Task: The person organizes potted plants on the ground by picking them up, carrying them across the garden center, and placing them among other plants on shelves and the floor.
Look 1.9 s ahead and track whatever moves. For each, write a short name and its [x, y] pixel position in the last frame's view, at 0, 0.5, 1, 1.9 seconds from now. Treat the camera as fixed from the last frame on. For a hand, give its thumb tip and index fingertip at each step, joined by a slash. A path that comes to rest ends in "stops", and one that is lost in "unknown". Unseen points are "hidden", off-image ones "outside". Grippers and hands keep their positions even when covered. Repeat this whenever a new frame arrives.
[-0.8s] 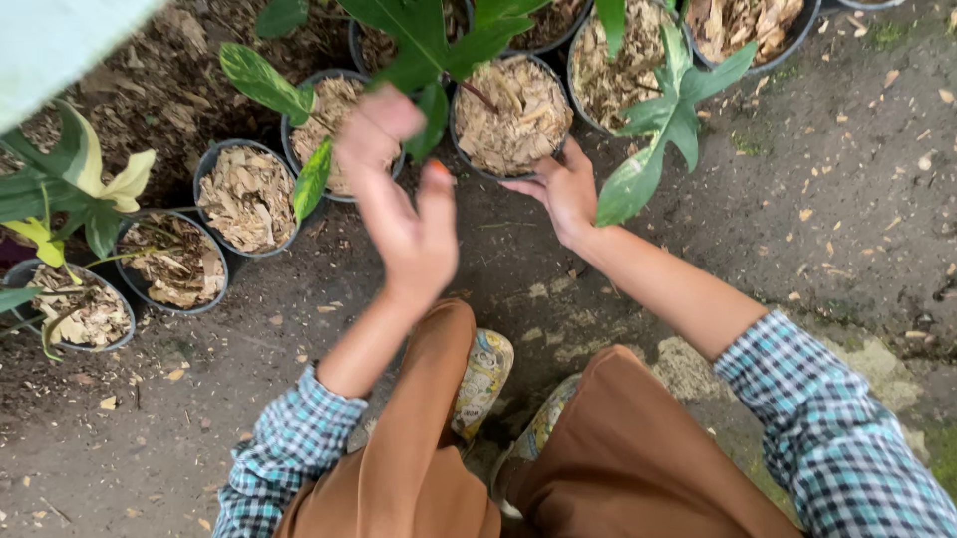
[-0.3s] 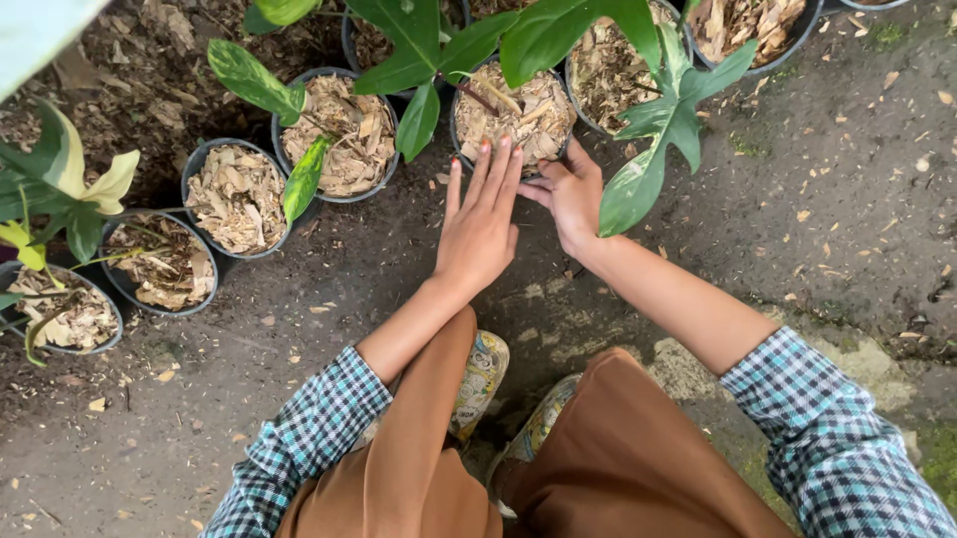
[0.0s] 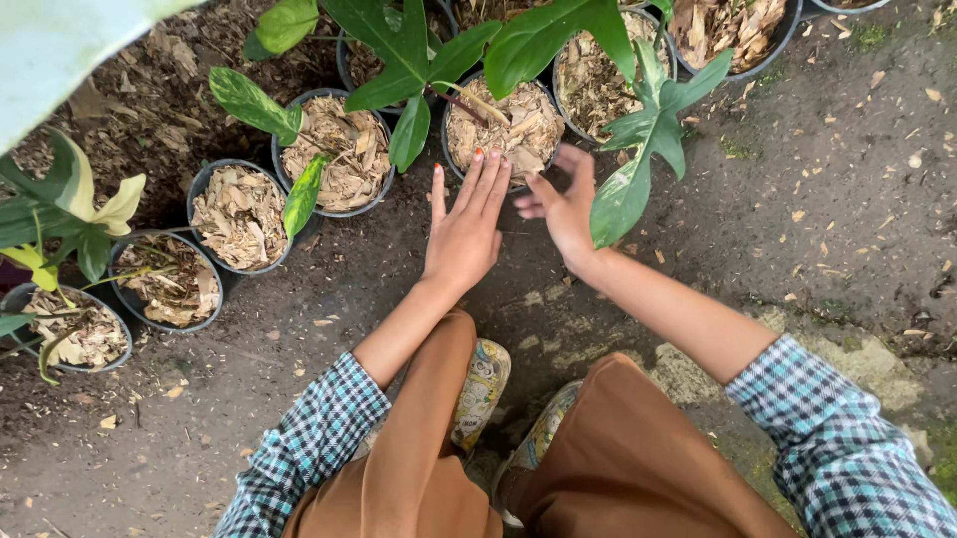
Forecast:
left hand: [490, 233]/[502, 163] [499, 234]/[511, 165] [500, 227]/[499, 162] [571, 125]/[582, 50]
right hand: [536, 178]/[559, 147] [546, 197]/[525, 154] [541, 161]/[525, 124] [650, 158]/[693, 110]

